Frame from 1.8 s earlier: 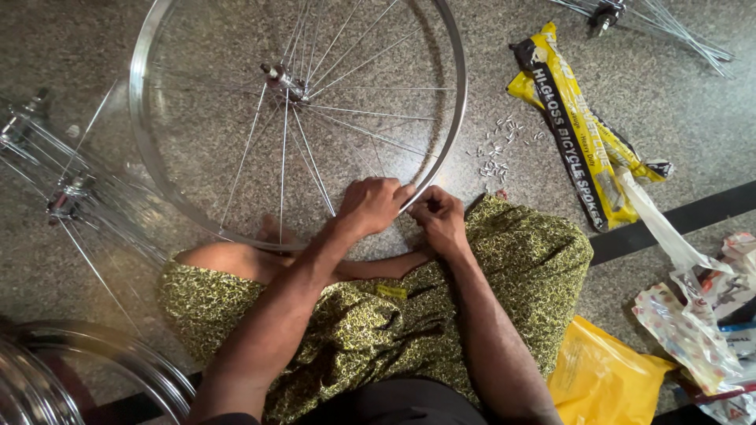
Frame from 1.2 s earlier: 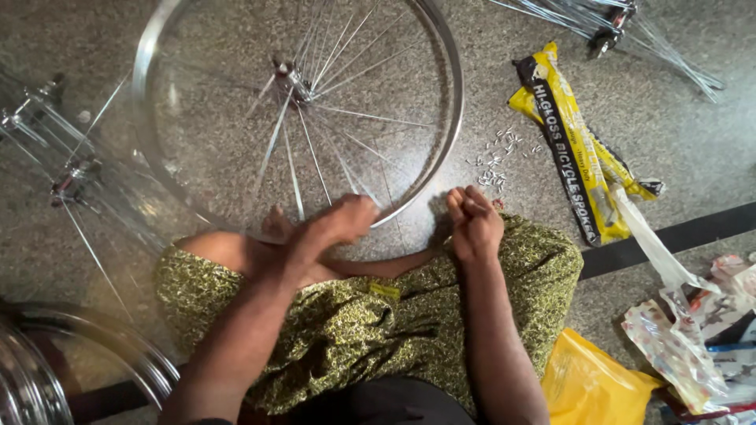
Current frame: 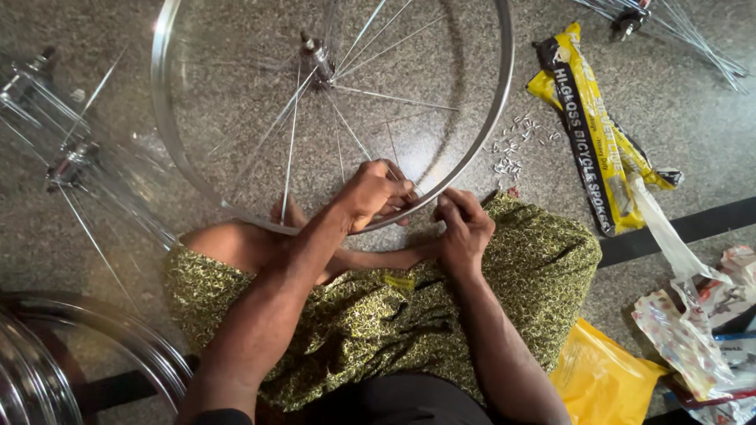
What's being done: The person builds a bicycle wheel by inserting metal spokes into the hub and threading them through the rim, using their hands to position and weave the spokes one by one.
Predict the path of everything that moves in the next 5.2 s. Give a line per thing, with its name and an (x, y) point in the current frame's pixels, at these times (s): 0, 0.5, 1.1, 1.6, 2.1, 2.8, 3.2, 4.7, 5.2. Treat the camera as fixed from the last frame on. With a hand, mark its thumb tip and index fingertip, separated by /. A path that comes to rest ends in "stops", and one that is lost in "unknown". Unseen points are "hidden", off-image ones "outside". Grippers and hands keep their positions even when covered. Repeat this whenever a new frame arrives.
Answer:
partly laced silver bicycle wheel: (325, 66) (371, 89) (392, 96) (386, 90) (386, 85) (394, 95) (390, 91) (389, 58) (377, 83)
left hand: (408, 180)/(405, 183) (422, 229)/(424, 226) outside outside outside outside outside (423, 183)/(425, 193) (423, 209)/(419, 225)
right hand: (446, 199)/(440, 194) (424, 183)/(418, 186) (414, 176)/(413, 183) (413, 184)/(412, 191) (415, 184)/(417, 183) (429, 196)/(426, 191) (423, 201)/(421, 196) (437, 173)/(436, 176) (483, 190)/(470, 194)

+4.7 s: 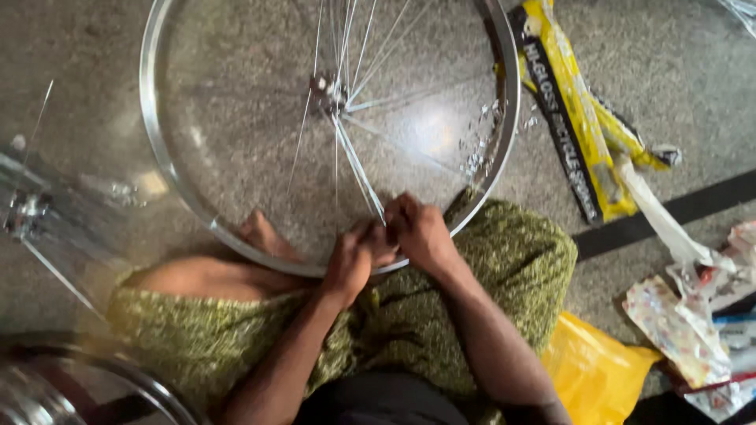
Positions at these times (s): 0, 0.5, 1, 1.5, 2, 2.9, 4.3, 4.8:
partly laced silver bicycle wheel: (331, 94) (326, 117) (305, 130) (270, 102) (270, 85) (267, 101) (271, 108) (271, 97)
left hand: (379, 227)/(385, 235) (389, 243)/(388, 259) (381, 245)/(384, 249) (387, 211)/(381, 213) (387, 203)/(378, 206) (386, 224)/(375, 231) (390, 229)/(383, 239) (390, 227)/(382, 237)
right hand: (395, 215)/(395, 216) (441, 237)/(429, 240) (461, 223)/(455, 220) (407, 250)/(404, 249) (401, 237)/(404, 239) (398, 241)/(403, 237) (397, 236)/(406, 236) (393, 242)/(401, 238)

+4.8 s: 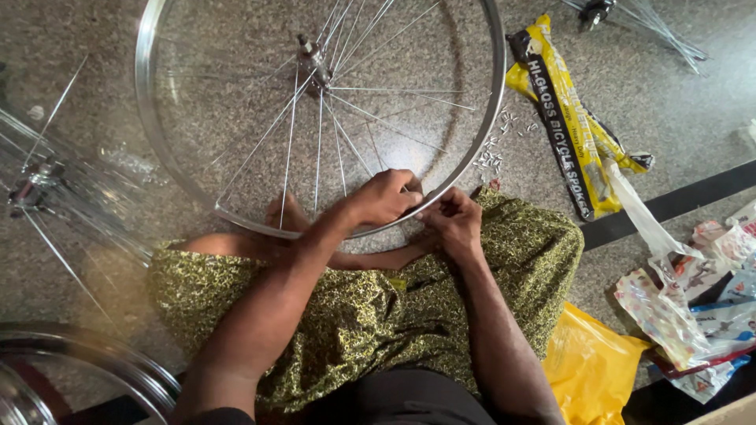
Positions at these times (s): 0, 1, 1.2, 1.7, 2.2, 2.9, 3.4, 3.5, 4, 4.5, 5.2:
partly laced silver bicycle wheel: (319, 71) (320, 76) (316, 75) (316, 74) (300, 71) (305, 62) (301, 67) (304, 70) (300, 67) (306, 65) (309, 72)
left hand: (423, 195)/(413, 208) (416, 196)/(408, 205) (419, 201)/(412, 213) (419, 196)/(408, 208) (372, 210)/(369, 215) (346, 55)/(331, 46) (338, 79)/(351, 93) (358, 107)/(365, 117) (386, 199)/(381, 200) (404, 190)/(399, 186) (410, 180)/(406, 183)
right hand: (424, 211)/(432, 206) (426, 210)/(440, 208) (421, 213)/(434, 210) (416, 217)/(429, 209) (445, 192)/(442, 190) (429, 182)/(436, 191) (428, 180)/(436, 189) (431, 179)/(435, 188) (466, 179)/(462, 170) (467, 170)/(463, 153) (518, 142)/(507, 134)

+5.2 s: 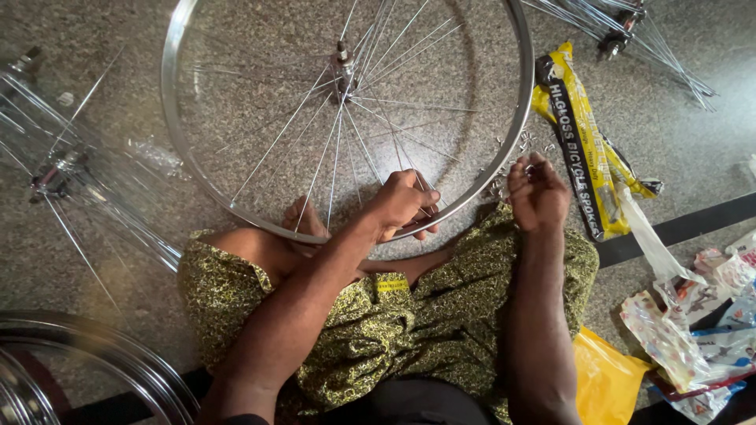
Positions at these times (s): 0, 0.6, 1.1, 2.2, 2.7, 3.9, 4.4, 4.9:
small metal spoke nipple: (528, 169) (477, 216) (453, 228) (446, 226) (448, 228) hidden hidden hidden
left hand: (435, 193)/(430, 195) (442, 189)/(435, 193) (448, 194)/(442, 198) (437, 185)/(423, 185) (442, 206)/(433, 213) (445, 210)/(433, 218) (452, 210)/(440, 216) (447, 191)/(429, 209)
right hand: (542, 163)/(531, 154) (482, 218)/(479, 212) (458, 226)/(460, 227) (445, 220)/(455, 217) (452, 221)/(459, 214) (444, 217)/(454, 212) (453, 219)/(462, 219) (445, 223)/(454, 223)

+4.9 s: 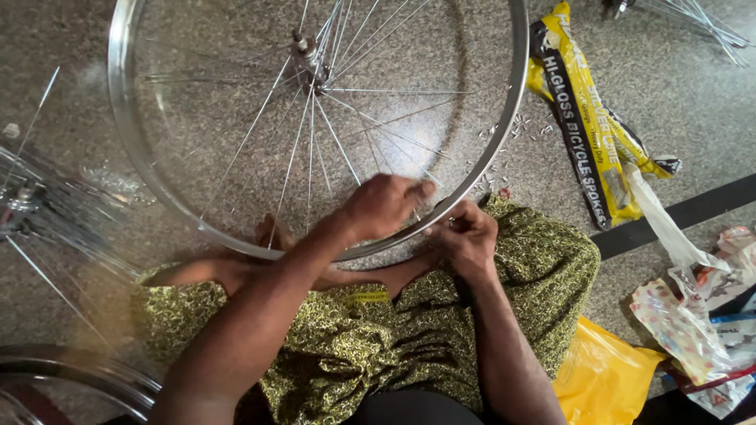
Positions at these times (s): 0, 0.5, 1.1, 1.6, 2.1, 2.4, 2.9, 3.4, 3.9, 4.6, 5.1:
partly laced silver bicycle wheel: (315, 68) (312, 67) (314, 71) (311, 86) (322, 88) (317, 87) (326, 88) (340, 85) (330, 89) stops
left hand: (429, 189)/(413, 208) (407, 195)/(395, 204) (416, 223)/(409, 230) (407, 217)/(397, 231) (377, 224)/(364, 226) (399, 204)/(397, 205) (420, 218)/(410, 209) (421, 229)/(414, 217) (428, 224)/(416, 213) (427, 220)/(417, 211) (427, 218)/(416, 210)
right hand: (431, 223)/(440, 222) (426, 230)/(427, 226) (426, 231)/(431, 229) (423, 233)/(425, 230) (465, 183)/(452, 195) (470, 183)/(456, 192) (520, 184)/(515, 171) (474, 206)/(477, 205) (444, 248)/(448, 248) (447, 245)/(446, 245) (445, 242)/(444, 247)

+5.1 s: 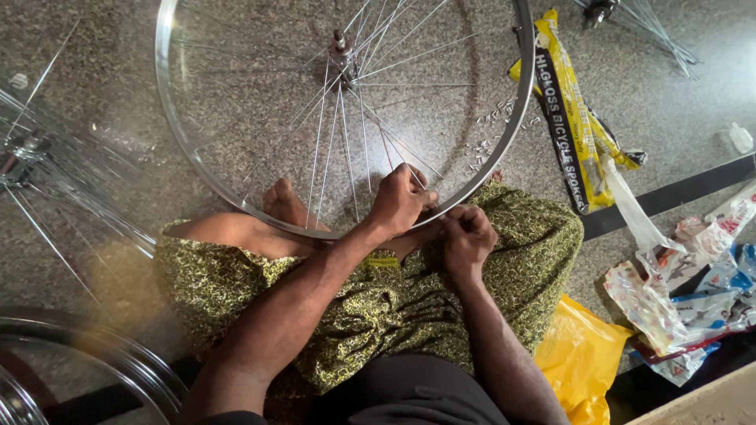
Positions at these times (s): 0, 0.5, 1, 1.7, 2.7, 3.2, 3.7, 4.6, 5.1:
partly laced silver bicycle wheel: (344, 64) (343, 63) (319, 44) (323, 40) (326, 35) (328, 38) (332, 36) (329, 33) (327, 31)
left hand: (432, 192)/(421, 185) (431, 190)/(421, 183) (413, 185)/(407, 187) (418, 184)/(409, 195) (424, 183)/(423, 184) (428, 178)/(417, 187) (429, 177)/(419, 187) (421, 183)/(419, 181) (425, 178)/(420, 180)
right hand: (448, 216)/(448, 219) (445, 212)/(449, 213) (418, 195)/(422, 194) (423, 201)/(424, 204) (428, 194)/(430, 193) (426, 197)/(431, 195) (427, 195)/(430, 196) (428, 196)/(430, 196) (429, 190)/(430, 189)

